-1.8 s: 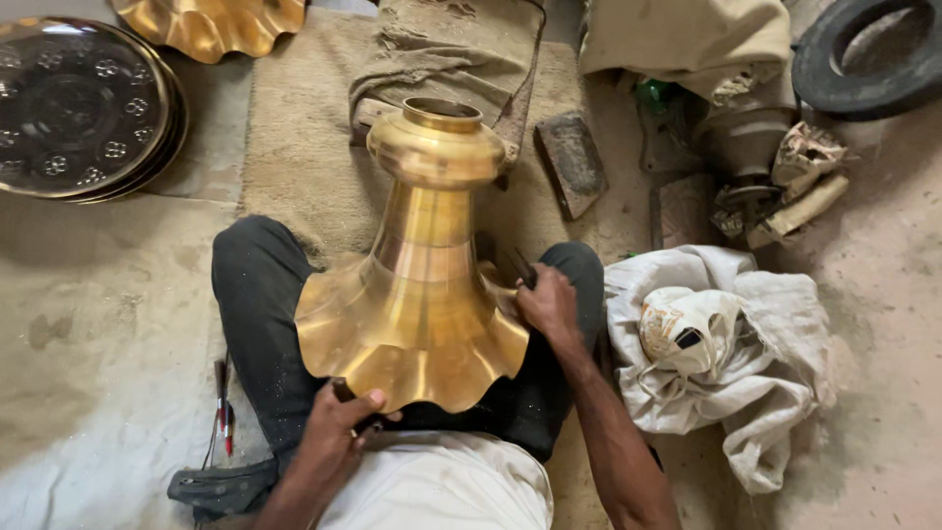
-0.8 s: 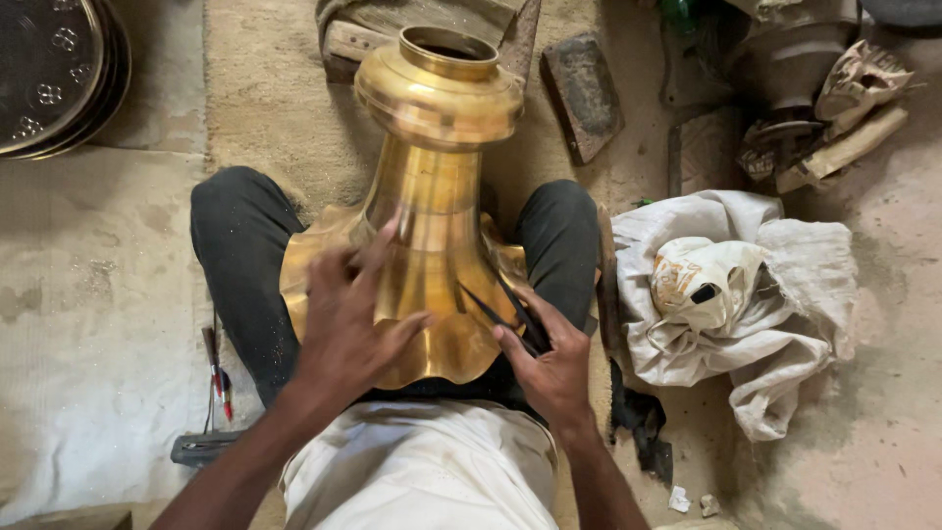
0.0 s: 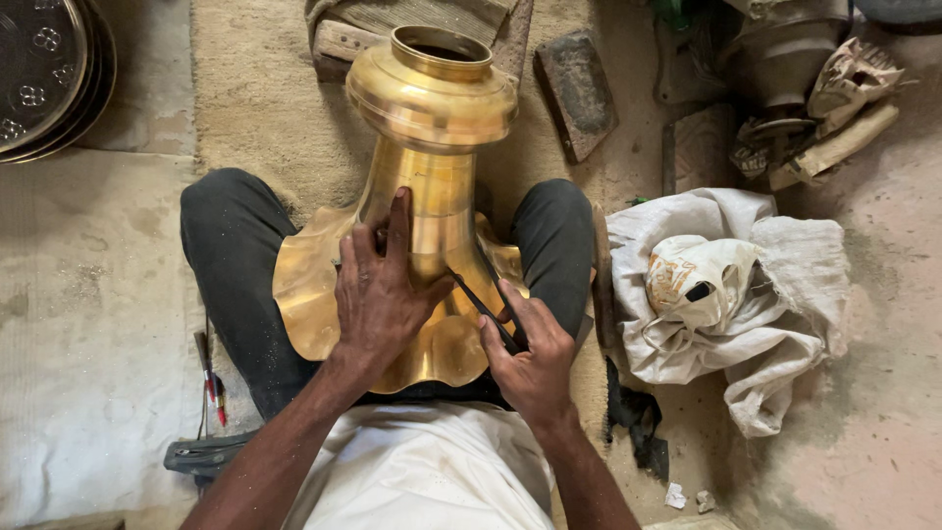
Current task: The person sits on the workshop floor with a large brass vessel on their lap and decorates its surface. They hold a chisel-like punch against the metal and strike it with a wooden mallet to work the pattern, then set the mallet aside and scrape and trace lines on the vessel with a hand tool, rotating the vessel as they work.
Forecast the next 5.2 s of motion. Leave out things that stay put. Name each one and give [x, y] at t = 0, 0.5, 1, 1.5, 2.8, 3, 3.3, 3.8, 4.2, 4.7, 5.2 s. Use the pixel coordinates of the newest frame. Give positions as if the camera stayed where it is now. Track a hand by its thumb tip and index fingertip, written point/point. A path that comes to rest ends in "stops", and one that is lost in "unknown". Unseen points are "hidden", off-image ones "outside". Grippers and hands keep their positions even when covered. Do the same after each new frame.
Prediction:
large brass vessel with fluted rim: [419, 228] [415, 227] [396, 230] [381, 227] [395, 225] [402, 225] [408, 227] [432, 223] stops
black metal divider compass: [499, 312] [457, 289] [431, 293] [428, 291] [430, 293] [430, 290] [478, 287] [504, 302] [494, 308] [492, 308] [504, 286]
small dark punch tool: [378, 241] [323, 248] [271, 253] [257, 261] [279, 262] [288, 261] [329, 247] [403, 223] hidden hidden hidden
left hand: [451, 290]/[401, 190] [394, 277]/[351, 187] [308, 263]/[288, 217] [295, 272]/[278, 230] [318, 278]/[305, 234] [328, 279]/[317, 233] [394, 282]/[363, 212] [452, 279]/[398, 188] [449, 281]/[400, 190] [450, 282]/[401, 191] [453, 267]/[380, 177]
right hand: [482, 318]/[501, 279] [479, 330]/[457, 291] [441, 340]/[419, 293] [438, 335]/[419, 295] [439, 343]/[417, 297] [441, 338]/[419, 292] [488, 300]/[483, 265] [487, 308]/[513, 276] [480, 310]/[506, 276] [477, 311]/[500, 279] [493, 294]/[509, 262]

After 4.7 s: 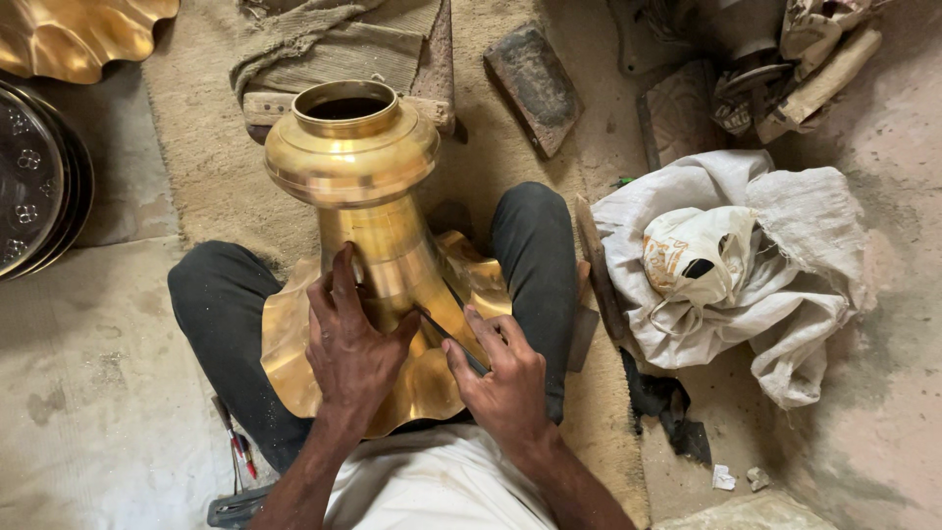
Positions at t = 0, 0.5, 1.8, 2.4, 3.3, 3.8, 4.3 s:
large brass vessel with fluted rim: [378, 266] [380, 266] [377, 264] [360, 285] [359, 282] [357, 279] [352, 282]
black metal divider compass: [461, 339] [466, 317] [540, 314] [454, 440] [479, 308] [475, 302] [444, 308]
left hand: [419, 318]/[346, 244] [415, 305]/[321, 237] [413, 401]/[416, 358] [313, 395]/[326, 356] [428, 304]/[312, 244] [427, 300]/[314, 247] [402, 348]/[305, 261]
right hand: [446, 345]/[465, 308] [455, 327]/[467, 291] [498, 329]/[523, 324] [398, 464]/[431, 446] [469, 324]/[474, 277] [469, 323]/[473, 274] [471, 333]/[424, 310]

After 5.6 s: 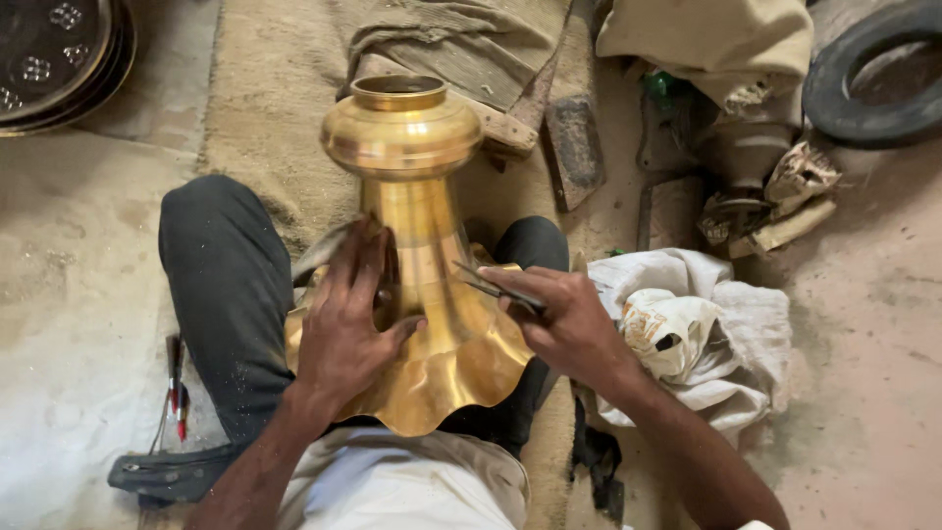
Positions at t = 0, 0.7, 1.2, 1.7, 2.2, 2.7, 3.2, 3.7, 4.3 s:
large brass vessel with fluted rim: [412, 256] [421, 253] [447, 251] [413, 257] [443, 263] [394, 248] stops
black metal divider compass: [496, 287] [516, 274] [546, 291] [570, 305] [498, 451] [400, 445] [490, 336] [475, 323] [478, 321]
small dark punch tool: hidden hidden hidden hidden [362, 197] [314, 164] hidden hidden hidden
left hand: [423, 326]/[381, 229] [459, 308]/[464, 288] [445, 281]/[454, 253] [429, 226]/[342, 223] [418, 200]/[403, 141] [376, 171]/[376, 128] [385, 281]/[341, 170] [380, 307]/[340, 188] [381, 306]/[341, 189]
right hand: [512, 307]/[485, 279] [510, 288]/[514, 260] [538, 297]/[552, 270] [533, 312]/[555, 314] [451, 461]/[474, 462] [376, 475]/[378, 443] [472, 345]/[493, 311] [458, 332]/[476, 293] [458, 330]/[477, 292]

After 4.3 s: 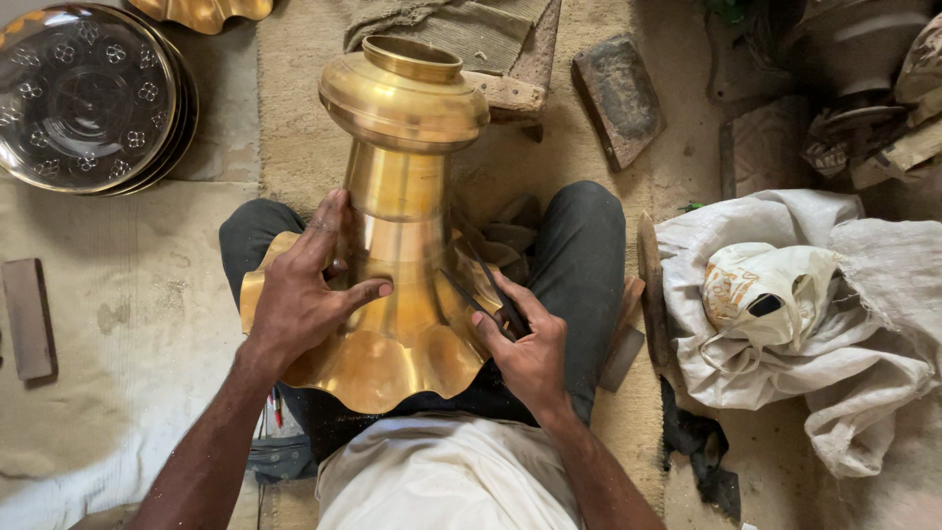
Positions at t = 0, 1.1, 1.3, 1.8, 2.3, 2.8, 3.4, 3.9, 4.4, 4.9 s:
black metal divider compass: [496, 302] [492, 297] [465, 291] [463, 300] [463, 302] [441, 295] stops
left hand: [393, 297]/[340, 190] [388, 305]/[341, 190] [386, 307]/[343, 194] [420, 306]/[347, 198] [421, 306]/[346, 199] [409, 313]/[344, 199] [403, 317]/[343, 204] [409, 300]/[339, 199] stops
right hand: [475, 314]/[492, 272] [483, 310]/[490, 265] [493, 322]/[456, 288] [500, 340]/[453, 305] [493, 339]/[451, 307] [471, 341]/[435, 294] [467, 338]/[423, 297] [476, 347]/[435, 299] [473, 343]/[434, 301] [468, 343]/[427, 299]

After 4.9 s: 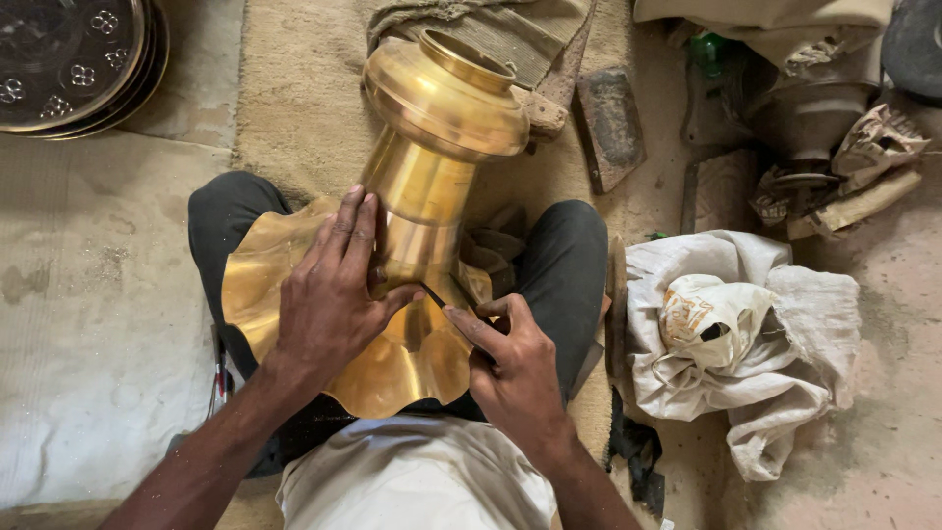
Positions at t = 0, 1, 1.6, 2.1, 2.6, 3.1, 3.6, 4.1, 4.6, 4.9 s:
large brass vessel with fluted rim: [406, 236] [402, 237] [382, 237] [389, 237] [413, 237] [417, 221] [415, 221] [413, 222] [385, 233] [419, 236]
black metal divider compass: [458, 306] [463, 313] [467, 316] [484, 312] [507, 293] [502, 285] [495, 281] [488, 282] [511, 305] [515, 309]
small dark punch tool: hidden [312, 266] [125, 279] [119, 269] hidden hidden hidden hidden hidden hidden
left hand: [423, 304]/[364, 193] [344, 291]/[350, 210] [183, 276]/[168, 231] [183, 263]/[165, 216] [410, 333]/[445, 281] [421, 327]/[455, 275] [415, 330]/[454, 277] [413, 334]/[449, 278] [407, 203]/[347, 119] [471, 180]/[416, 131]
right hand: [483, 353]/[449, 306] [484, 348]/[447, 297] [479, 342]/[447, 298] [481, 332]/[464, 292] [500, 293]/[505, 263] [494, 294]/[502, 267] [489, 293]/[494, 265] [490, 296]/[489, 274] [492, 324]/[496, 337] [483, 331]/[500, 343]

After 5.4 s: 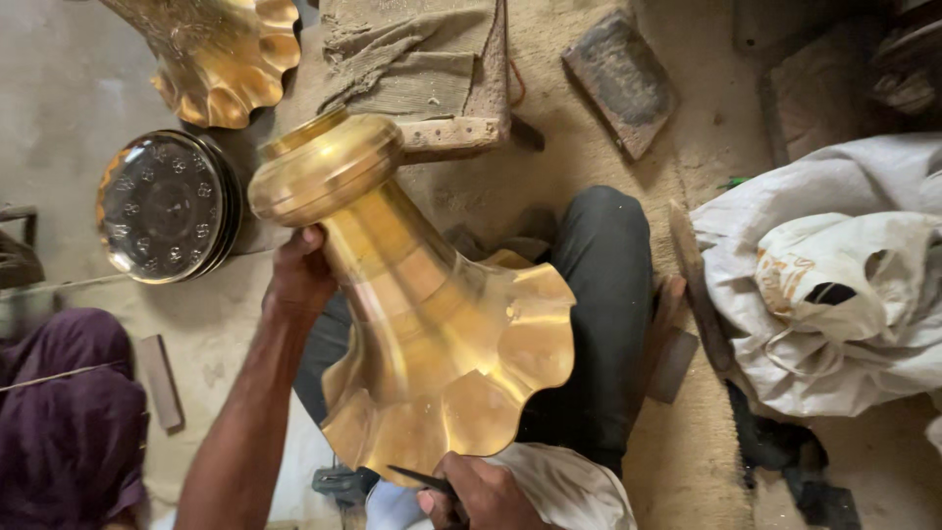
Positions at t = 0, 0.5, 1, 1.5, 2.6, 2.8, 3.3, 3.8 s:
black metal divider compass: [434, 487] [404, 511] [418, 493] [560, 373] [526, 318] [503, 322] [493, 327] [491, 323]
left hand: [315, 220]/[339, 193] [335, 210]/[366, 176] [382, 254]/[383, 210] [422, 341]/[356, 268] [417, 339]/[360, 271] [417, 342]/[357, 273] [409, 345]/[357, 269] [410, 346]/[356, 269]
right hand: [423, 493]/[449, 489] [397, 509]/[419, 496] [408, 522]/[427, 497] [525, 391]/[540, 347] [530, 333]/[520, 294] [529, 348]/[498, 319] [524, 362]/[481, 335] [524, 355]/[482, 329]

